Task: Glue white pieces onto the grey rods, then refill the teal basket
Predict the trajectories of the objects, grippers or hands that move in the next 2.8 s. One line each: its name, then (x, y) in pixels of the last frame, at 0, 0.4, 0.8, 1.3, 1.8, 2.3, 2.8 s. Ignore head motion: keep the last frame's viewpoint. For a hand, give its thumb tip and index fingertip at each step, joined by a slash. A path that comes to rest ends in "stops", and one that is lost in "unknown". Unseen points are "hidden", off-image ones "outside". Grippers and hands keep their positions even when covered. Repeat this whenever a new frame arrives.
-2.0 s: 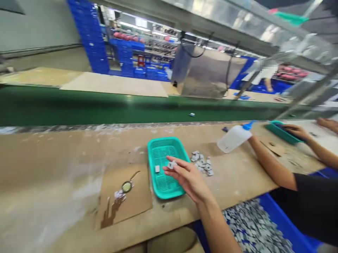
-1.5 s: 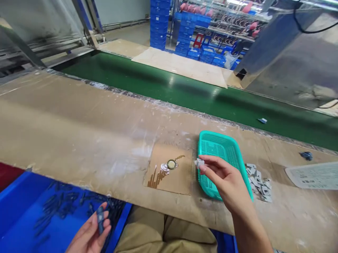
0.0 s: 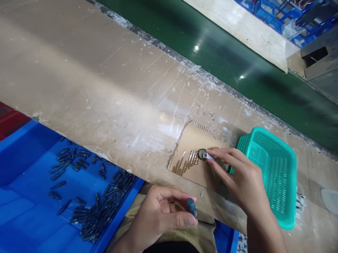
small white plastic piece: (209, 155) (223, 159) (237, 192) (233, 199) (238, 191) (250, 215) (228, 191)
dark grey rod: (192, 208) (196, 198) (213, 185) (226, 189) (232, 183) (246, 206) (234, 190)
left hand: (199, 222)/(194, 202) (202, 203)/(192, 193) (203, 193)/(217, 196) (210, 200)/(231, 201) (222, 200)/(230, 176) (237, 210)/(258, 202) (235, 192)/(232, 184)
right hand: (213, 161)/(208, 153) (225, 164)/(224, 158) (239, 194)/(235, 184) (233, 201)/(230, 196) (243, 197)/(234, 188) (263, 227)/(246, 213) (262, 174)/(258, 162)

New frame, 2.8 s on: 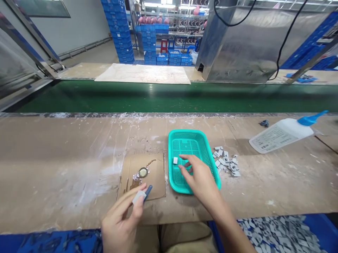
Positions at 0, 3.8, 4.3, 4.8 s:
small white plastic piece: (175, 160) hidden (199, 166) (164, 173)
right hand: (181, 166)/(179, 158) (192, 158)/(192, 159) (204, 170)/(194, 158) (166, 178)/(165, 166)

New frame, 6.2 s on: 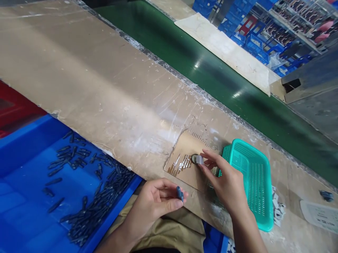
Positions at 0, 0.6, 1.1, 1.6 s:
small white plastic piece: (199, 160) (199, 160) (212, 164) (220, 201)
dark grey rod: (180, 194) (182, 196) (189, 193) (203, 203)
left hand: (185, 204)/(181, 194) (185, 201)/(183, 195) (193, 196)/(192, 194) (197, 204)/(204, 207)
right hand: (204, 164)/(202, 152) (202, 165)/(202, 153) (213, 171)/(216, 157) (219, 207)/(222, 193)

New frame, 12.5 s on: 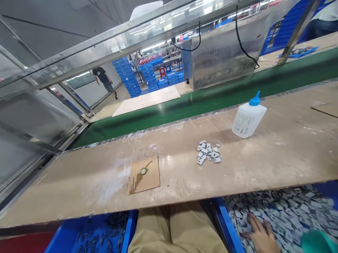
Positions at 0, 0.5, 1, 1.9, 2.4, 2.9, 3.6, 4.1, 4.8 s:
teal plastic basket: hidden hidden outside outside outside (305, 231) (287, 208) stops
handful of white pieces: hidden hidden hidden hidden hidden (286, 209) (276, 196) (276, 196) hidden
handful of white pieces: hidden hidden hidden hidden hidden hidden hidden outside (290, 205)

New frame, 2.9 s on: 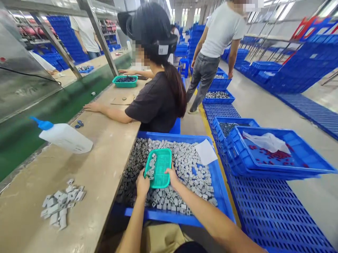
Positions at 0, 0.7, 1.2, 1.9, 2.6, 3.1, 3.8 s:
teal plastic basket: (159, 168) (147, 169) stops
handful of white pieces: (152, 166) (145, 166) (145, 166) hidden hidden hidden hidden
handful of white pieces: hidden hidden (181, 177) (150, 163) (151, 169) (151, 169) hidden
handful of white pieces: hidden hidden hidden hidden hidden (178, 168) (150, 160)
left hand: (146, 177)/(145, 170) (184, 185)/(173, 171) (182, 174)/(173, 176) (154, 165)/(154, 161) (179, 165)/(170, 158) (175, 171)/(171, 167) (154, 165)/(153, 159)

